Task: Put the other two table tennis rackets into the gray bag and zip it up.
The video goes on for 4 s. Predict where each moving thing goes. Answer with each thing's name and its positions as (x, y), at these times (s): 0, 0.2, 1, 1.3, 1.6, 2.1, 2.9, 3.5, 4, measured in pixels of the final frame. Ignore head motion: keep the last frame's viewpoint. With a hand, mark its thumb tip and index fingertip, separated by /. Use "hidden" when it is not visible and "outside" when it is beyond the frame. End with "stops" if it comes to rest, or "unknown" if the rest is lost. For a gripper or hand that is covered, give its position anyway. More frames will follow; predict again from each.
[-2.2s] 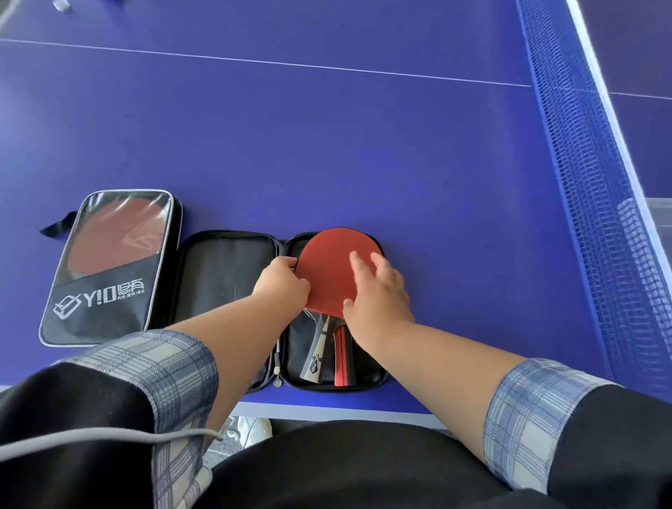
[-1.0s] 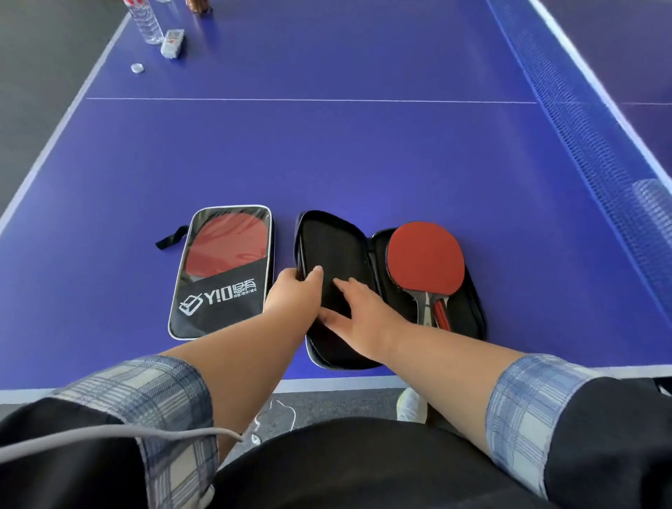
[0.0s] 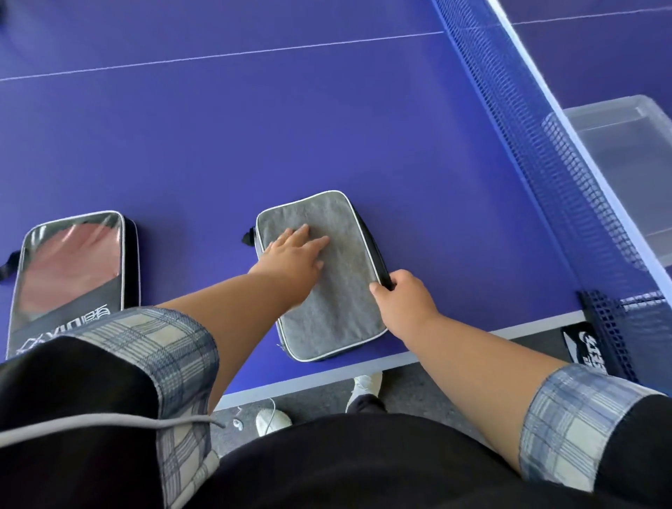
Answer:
gray racket bag with white piping: (320, 275) (327, 273) (346, 249) (348, 247) (350, 246) (355, 239) (356, 239) (363, 237) (361, 235)
left hand: (318, 258)/(324, 234) (330, 264)/(335, 235) (370, 245)/(355, 209) (368, 245)/(354, 211) (369, 247)/(371, 216) (368, 237)/(369, 209) (368, 238)/(368, 210) stops
right hand: (374, 279)/(382, 289) (379, 280)/(387, 285) (368, 334)/(377, 347) (365, 319)/(375, 328) (375, 320)/(372, 331) (390, 308)/(392, 312) (402, 330)/(393, 325) (448, 258)/(448, 271) (420, 205)/(415, 216)

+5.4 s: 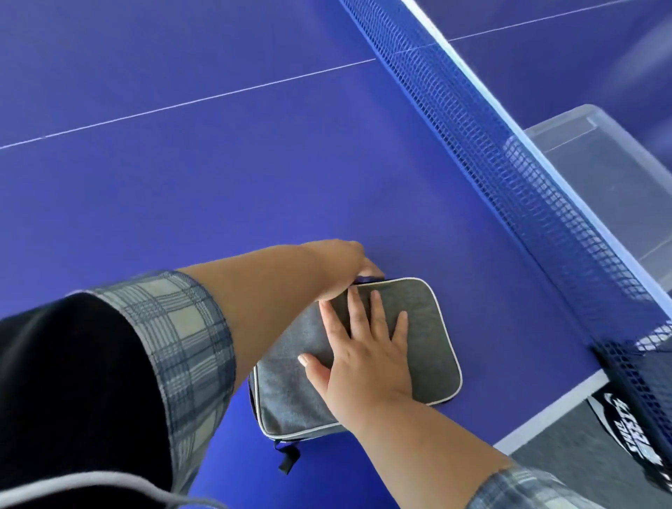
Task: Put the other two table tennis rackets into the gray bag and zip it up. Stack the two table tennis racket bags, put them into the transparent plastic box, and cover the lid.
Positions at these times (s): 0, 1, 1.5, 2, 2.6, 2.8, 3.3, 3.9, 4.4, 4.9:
gray racket bag with white piping: (355, 357) (356, 352) (346, 350) (343, 354) (353, 351) (365, 354) (337, 362) outside outside outside
left hand: (344, 276)/(382, 274) (258, 290)/(267, 297) (229, 318)/(236, 317) (244, 427)/(248, 420) (278, 461)/(277, 451) (260, 424)/(258, 408) (237, 435)/(214, 404) outside outside outside
right hand: (302, 352)/(325, 301) (305, 349)/(326, 295) (285, 360)/(287, 313) (286, 359)/(287, 312) (286, 364)/(286, 317) (357, 321)/(371, 277) (379, 318)/(386, 313) (94, 483)/(118, 451) outside outside

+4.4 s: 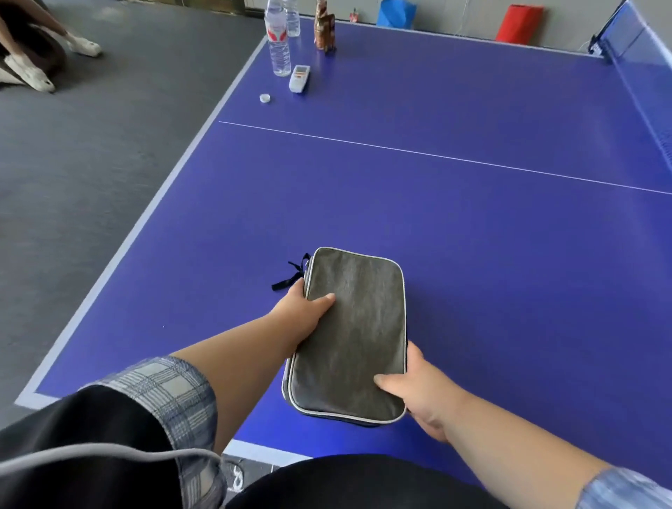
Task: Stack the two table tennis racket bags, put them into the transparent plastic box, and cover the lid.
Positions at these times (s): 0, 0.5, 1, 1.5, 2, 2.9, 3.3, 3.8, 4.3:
gray racket bag with white piping: (350, 334) (343, 328) (392, 328) outside hidden hidden hidden hidden outside
black racket bag with clear window: (288, 383) (332, 409) (367, 414) outside hidden hidden hidden hidden outside
left hand: (335, 289)/(316, 280) (330, 296)/(297, 305) (383, 297)/(358, 308) outside/(606, 369) unknown
right hand: (373, 379)/(384, 342) (370, 329)/(381, 329) (424, 319)/(404, 335) outside/(671, 447) unknown

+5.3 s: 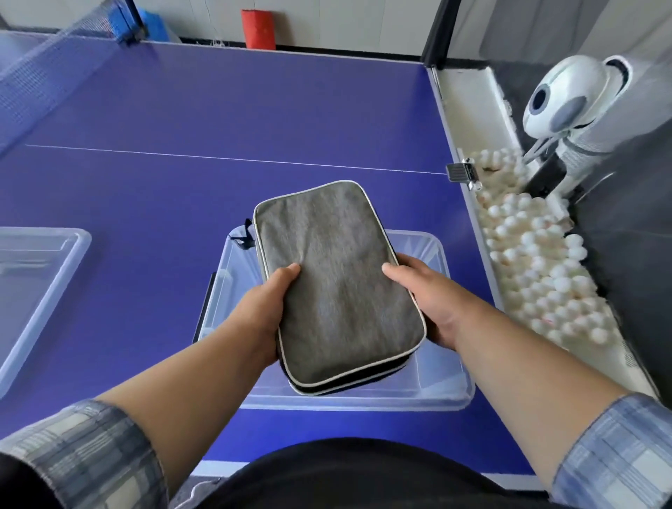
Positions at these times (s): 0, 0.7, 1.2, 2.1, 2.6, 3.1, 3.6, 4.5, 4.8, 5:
gray racket bag with white piping: (337, 281) (336, 258) (342, 300) (331, 318) (324, 315) stops
black racket bag with clear window: (352, 383) (314, 327) (336, 361) hidden hidden hidden hidden (160, 418) hidden hidden
transparent plastic box lid: (32, 294) (32, 294) (32, 294) (32, 294) (32, 294) (32, 294) outside (109, 234) (230, 230) (283, 260)
left hand: (300, 268)/(308, 286) (283, 254)/(294, 256) (274, 300)/(273, 307) (296, 316)/(285, 287) (197, 287)/(211, 276) outside outside (60, 325)/(106, 311) (214, 359)/(237, 326) (336, 364)/(343, 337)
right hand: (383, 265)/(376, 259) (395, 296)/(401, 276) (404, 286)/(399, 278) (344, 322)/(363, 280) (269, 248)/(265, 238) outside outside (95, 304)/(53, 306) (282, 313)/(252, 316) (380, 318)/(359, 321)

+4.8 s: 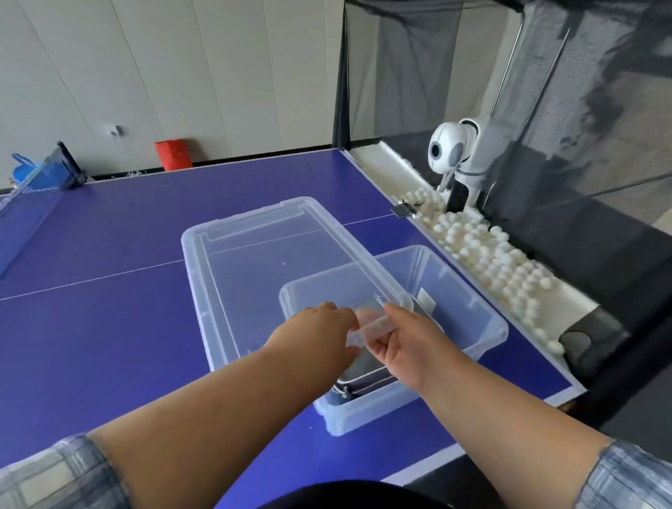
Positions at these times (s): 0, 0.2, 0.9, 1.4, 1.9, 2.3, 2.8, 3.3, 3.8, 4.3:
transparent plastic box lid: (289, 283) (325, 298) (361, 320) (344, 344) (344, 350) (348, 346) (340, 345) (340, 345) (371, 336) (395, 325)
left hand: (360, 345)/(360, 322) (430, 324)/(422, 310) (511, 278)/(496, 279) (486, 298)/(463, 270) (469, 299)/(458, 276) (459, 293)/(449, 268) (458, 291)/(460, 269) (458, 285)/(454, 272) (336, 323)/(294, 309) (311, 327)/(284, 329)
right hand: (381, 305)/(364, 314) (435, 292)/(421, 301) (469, 270)/(457, 267) (443, 256)/(434, 252) (444, 268)/(449, 279) (455, 277)/(449, 271) (452, 286)/(453, 265) (458, 280)/(452, 263) (380, 309)/(368, 285) (319, 327)/(316, 297)

